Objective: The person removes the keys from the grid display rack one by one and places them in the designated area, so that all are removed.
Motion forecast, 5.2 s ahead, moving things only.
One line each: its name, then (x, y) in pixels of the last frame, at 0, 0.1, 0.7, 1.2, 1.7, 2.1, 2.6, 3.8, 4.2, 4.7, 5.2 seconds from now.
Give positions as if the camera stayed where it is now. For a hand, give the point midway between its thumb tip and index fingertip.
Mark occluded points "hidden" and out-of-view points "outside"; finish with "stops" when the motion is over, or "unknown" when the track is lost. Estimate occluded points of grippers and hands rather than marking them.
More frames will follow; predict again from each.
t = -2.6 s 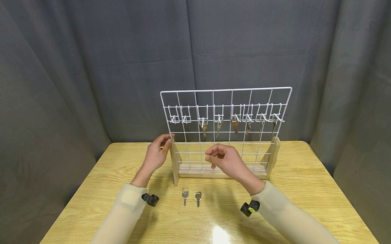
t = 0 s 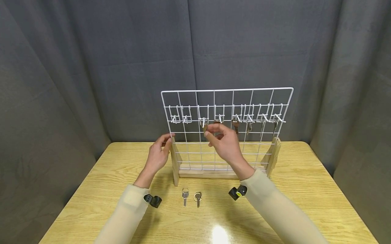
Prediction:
silver key on a ring: (205, 129) (205, 129) (204, 129) (204, 129) (204, 131) (204, 134) (203, 135) (202, 145) (203, 149) (205, 156) (206, 165)
right hand: (206, 130) (205, 131) (203, 130) (204, 130) (204, 131) (204, 132) (205, 134) (204, 141) (205, 145) (207, 152) (208, 159)

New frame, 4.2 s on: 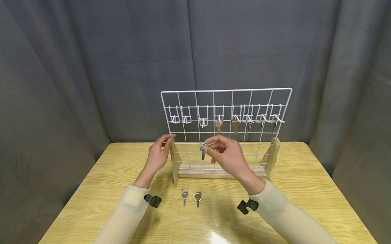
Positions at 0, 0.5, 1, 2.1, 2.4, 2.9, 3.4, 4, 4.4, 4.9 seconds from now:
silver key on a ring: (203, 149) (204, 157) (205, 165) (207, 182) (207, 188) (207, 196) stops
right hand: (204, 145) (206, 152) (207, 160) (209, 175) (209, 180) (209, 186) (210, 190) (211, 191) (211, 191) (211, 184)

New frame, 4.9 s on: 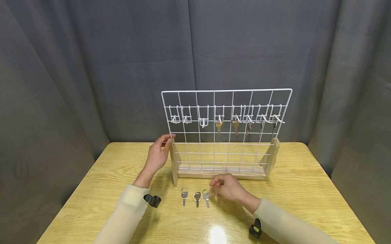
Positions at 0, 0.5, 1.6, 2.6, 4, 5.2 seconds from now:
right hand: (211, 184) (212, 178) (215, 160) (219, 143) (219, 129) (218, 127)

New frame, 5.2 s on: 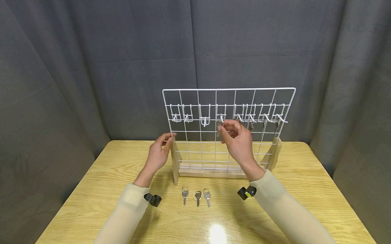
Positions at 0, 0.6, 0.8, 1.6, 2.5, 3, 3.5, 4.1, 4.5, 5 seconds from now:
silver key on a ring: (221, 125) (222, 127) (223, 129) (222, 134) (220, 148) (221, 154) (221, 159) (220, 166) (220, 172) (219, 179)
right hand: (219, 126) (220, 129) (221, 130) (223, 133) (221, 143) (221, 149) (221, 154) (220, 160) (220, 166) (220, 173)

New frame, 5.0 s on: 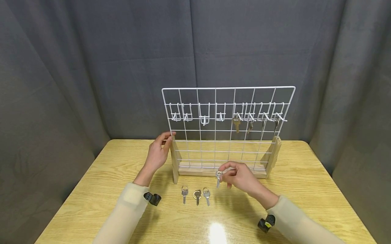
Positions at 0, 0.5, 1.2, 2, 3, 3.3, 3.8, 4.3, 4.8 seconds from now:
silver key on a ring: (219, 178) (218, 184) (218, 191) (217, 195) stops
right hand: (219, 172) (219, 178) (218, 183) (217, 188) (219, 187) (220, 183) (221, 176) (223, 170) (225, 163)

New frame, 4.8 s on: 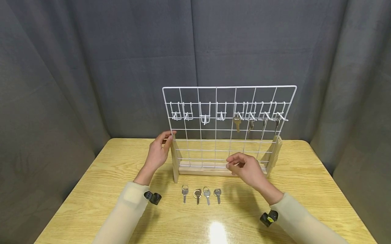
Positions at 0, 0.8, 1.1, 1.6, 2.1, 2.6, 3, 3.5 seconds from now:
right hand: (226, 162) (231, 151) (232, 147) (235, 142) (237, 133) (238, 128) (236, 126) (234, 123)

